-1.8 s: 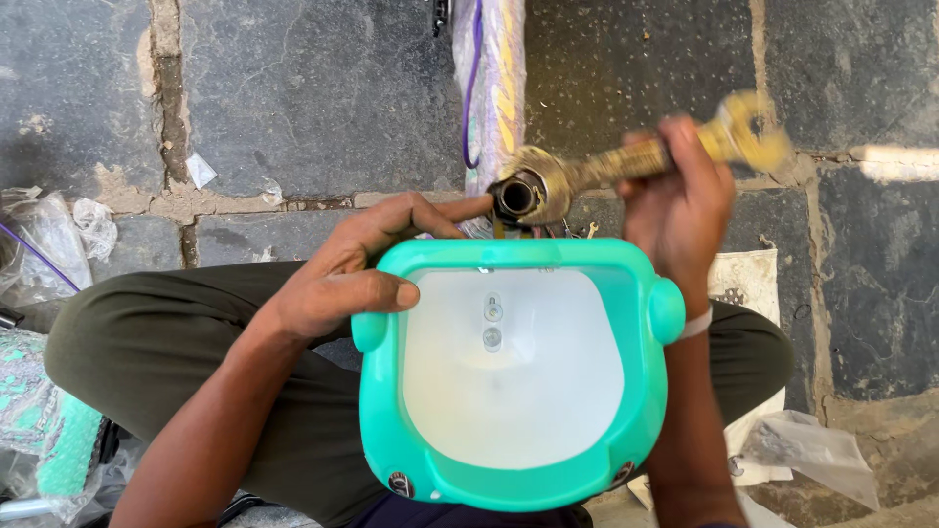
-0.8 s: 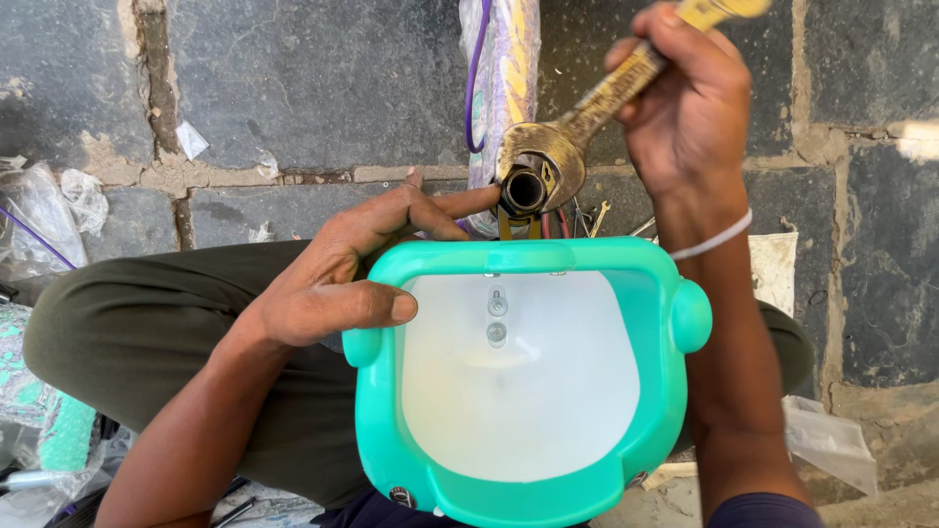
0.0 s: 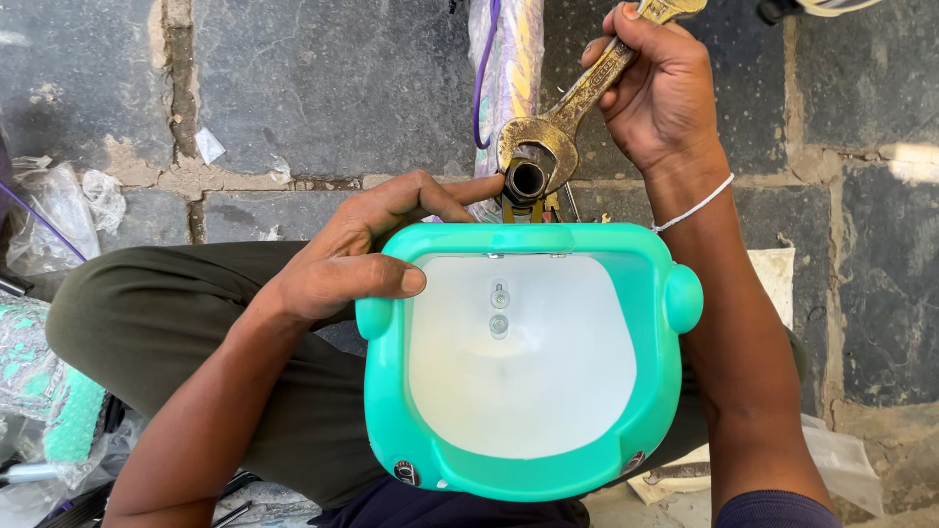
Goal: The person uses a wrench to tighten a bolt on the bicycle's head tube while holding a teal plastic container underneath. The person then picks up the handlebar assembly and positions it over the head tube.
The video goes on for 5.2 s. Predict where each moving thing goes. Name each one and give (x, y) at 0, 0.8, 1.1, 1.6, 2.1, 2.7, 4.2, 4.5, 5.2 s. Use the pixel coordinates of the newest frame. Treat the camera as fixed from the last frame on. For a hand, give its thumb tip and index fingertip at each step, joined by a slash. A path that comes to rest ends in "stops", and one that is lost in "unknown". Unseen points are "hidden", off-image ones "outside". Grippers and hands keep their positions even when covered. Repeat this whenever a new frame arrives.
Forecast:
large brass-colored open-end wrench: (599, 81) (609, 82) (639, 104) (620, 99) (644, 136) (611, 79) (645, 211) (629, 94) (640, 216)
right hand: (634, 11)/(621, 23) (650, 10)/(634, 21) (678, 54)/(665, 67) (661, 45)/(649, 51) (689, 106)/(679, 102) (644, 15)/(630, 20) (715, 197)/(698, 191) (666, 40)/(657, 41) (704, 191)/(686, 186)

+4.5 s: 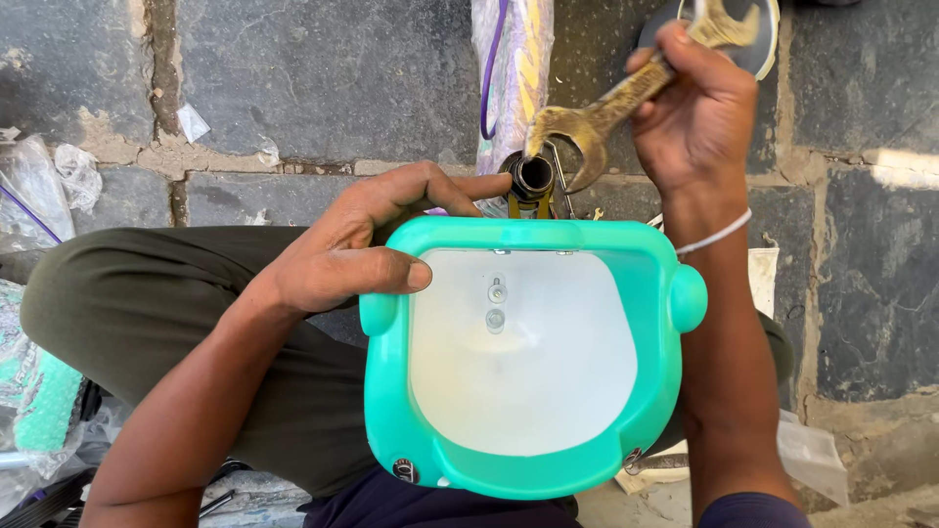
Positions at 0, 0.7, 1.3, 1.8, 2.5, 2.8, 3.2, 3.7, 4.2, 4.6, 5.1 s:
large brass-colored open-end wrench: (640, 88) (646, 214) (624, 84) (657, 90) (672, 105) (623, 95) (667, 145) (597, 63) (736, 134) (610, 78) (693, 141)
teal and white plastic basket: (524, 355) (524, 347) (529, 342) (518, 338) (513, 347) (507, 357) (516, 366) (508, 349) (509, 334) (498, 355) (517, 358)
left hand: (411, 281)/(473, 224) (421, 278)/(477, 232) (418, 271)/(469, 227) (411, 265)/(462, 220) (408, 272)/(467, 217) (403, 277)/(461, 222) (410, 287)/(463, 231) (395, 275)/(456, 218) (397, 268)/(455, 214) (394, 275)/(453, 220) (410, 286)/(464, 234)
right hand: (681, 34)/(672, 35) (712, 191)/(693, 185) (668, 27)/(660, 25) (704, 41)/(699, 39) (728, 64)/(727, 60) (660, 44)/(658, 39) (732, 107)/(725, 107) (629, 3)/outside (789, 122)/(786, 114) (643, 19)/(638, 15) (753, 107)/(755, 104)

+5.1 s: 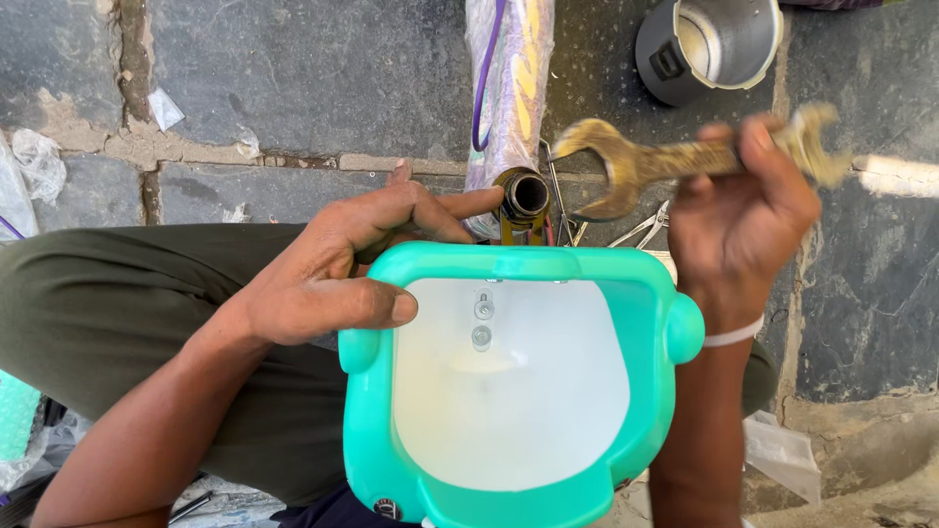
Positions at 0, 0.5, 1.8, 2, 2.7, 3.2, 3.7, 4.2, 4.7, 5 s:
large brass-colored open-end wrench: (697, 158) (634, 230) (626, 92) (613, 93) (622, 101) (666, 227) (630, 179) (611, 100) (626, 229) (621, 102)
teal and white plastic basket: (512, 386) (505, 384) (501, 370) (497, 384) (495, 385) (489, 366) (480, 375) (473, 383) (479, 361) (482, 360)
left hand: (401, 305)/(460, 248) (403, 288)/(460, 238) (390, 293)/(454, 235) (386, 300)/(450, 242) (388, 299)/(447, 248) (384, 306)/(450, 257) (384, 297)/(444, 246) (369, 298)/(435, 241) (370, 310)/(442, 257) (368, 303)/(442, 241)
right hand: (761, 128)/(763, 125) (702, 233)/(666, 221) (677, 40)/(671, 33) (654, 34)/(646, 32) (666, 49)/(661, 45) (724, 235)/(697, 228) (688, 157)/(671, 153) (658, 52)/(647, 46) (695, 235)/(677, 223) (665, 53)/(653, 50)

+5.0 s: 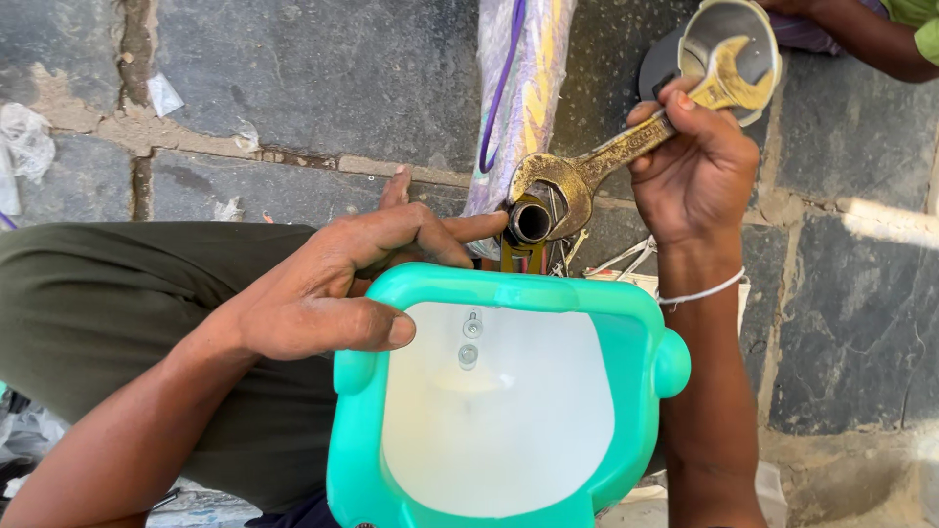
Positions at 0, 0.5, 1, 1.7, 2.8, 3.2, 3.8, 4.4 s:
large brass-colored open-end wrench: (640, 139) (668, 264) (619, 130) (632, 135) (620, 132) (633, 160) (685, 167) (626, 205)
teal and white plastic basket: (499, 403) (500, 400) (494, 427) (504, 413) (489, 415) (492, 373) (494, 396) (490, 373)
left hand: (388, 340)/(462, 276) (397, 344)/(465, 286) (394, 337)/(459, 280) (396, 334)/(462, 279) (388, 333)/(454, 276) (393, 316)/(460, 272) (394, 334)/(454, 273) (386, 332)/(459, 281)
right hand: (688, 96)/(676, 92) (724, 277)/(697, 260) (666, 84)/(657, 78) (677, 91)/(671, 83) (666, 88)/(657, 92) (680, 124)/(678, 120) (754, 139)/(752, 127) (677, 176)/(673, 164)

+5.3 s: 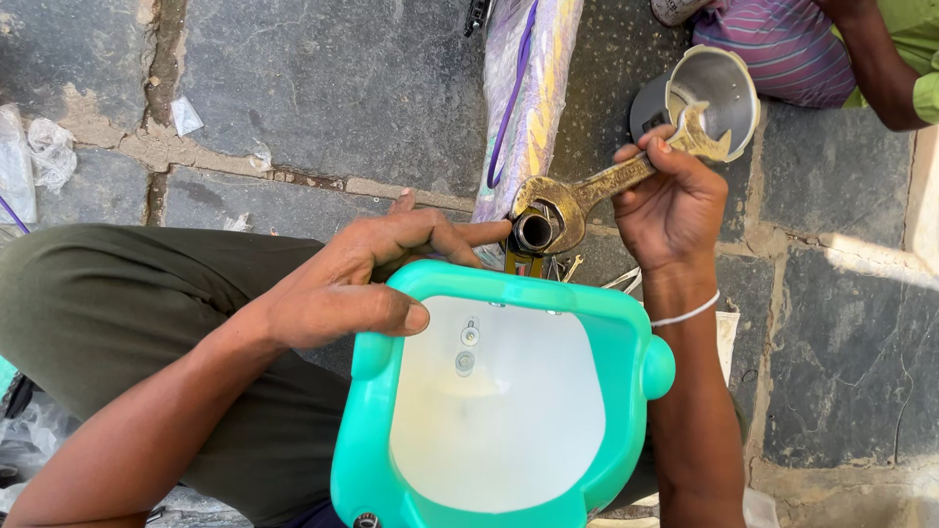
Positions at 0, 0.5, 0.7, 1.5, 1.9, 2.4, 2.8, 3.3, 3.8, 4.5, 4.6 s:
large brass-colored open-end wrench: (624, 176) (670, 236) (653, 178) (663, 229) (624, 147) (610, 173) (624, 228) (756, 191) (781, 197) (622, 142) (604, 131)
teal and white plastic basket: (496, 403) (501, 395) (499, 406) (500, 398) (497, 392) (503, 344) (499, 343) (522, 368) (528, 469) (538, 356) (538, 343)
left hand: (411, 320)/(472, 274) (412, 318)/(467, 275) (405, 320)/(470, 272) (412, 320)/(469, 275) (409, 311)/(464, 268) (412, 295)/(470, 263) (408, 288)/(463, 267) (436, 272)/(480, 227) (703, 180)/(650, 199) (448, 302)/(492, 261) (455, 292)/(499, 259)
right hand: (666, 142)/(660, 136) (729, 245)/(720, 240) (708, 151)/(703, 143) (728, 225)/(712, 217) (669, 106)/(657, 110) (651, 131)/(638, 134) (681, 206)/(669, 207) (818, 182)/(806, 182) outside (585, 129)/(636, 123) (568, 122)/(620, 106)

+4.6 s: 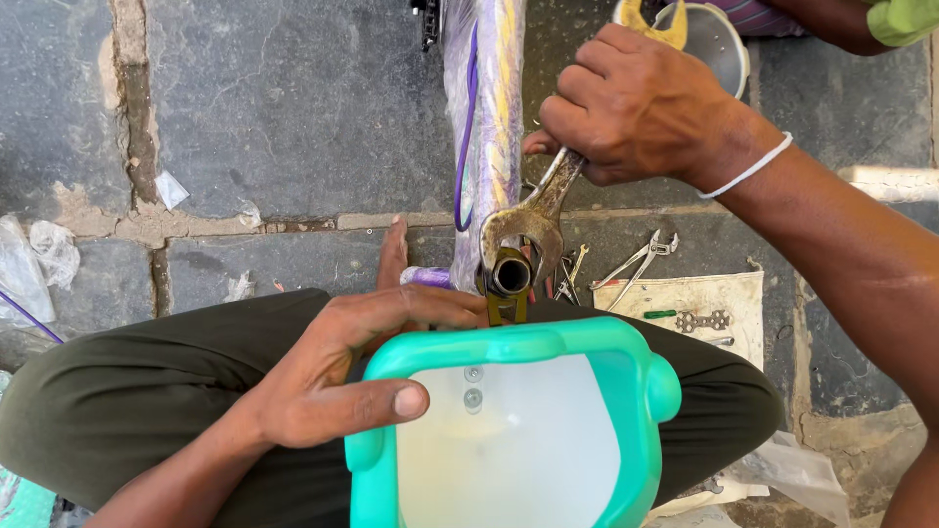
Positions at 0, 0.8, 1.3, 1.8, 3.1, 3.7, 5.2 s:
large brass-colored open-end wrench: (575, 151) (597, 188) (612, 220) (625, 212) (579, 177) (598, 183) (605, 206)
teal and white plastic basket: (508, 437) (502, 406) (497, 446) (485, 482) (485, 387) (496, 420) (494, 360)
left hand: (407, 398)/(469, 326) (397, 380)/(458, 322) (384, 392)/(447, 326) (385, 370)/(455, 298) (368, 359)/(455, 314) (389, 351)/(458, 297) (455, 286)/(453, 248)
right hand: (535, 146)/(587, 122) (557, 152)/(605, 171) (572, 242)/(633, 212) (597, 193)/(649, 216) (520, 141)/(571, 147) (553, 147)/(602, 162) (559, 235)/(611, 193)

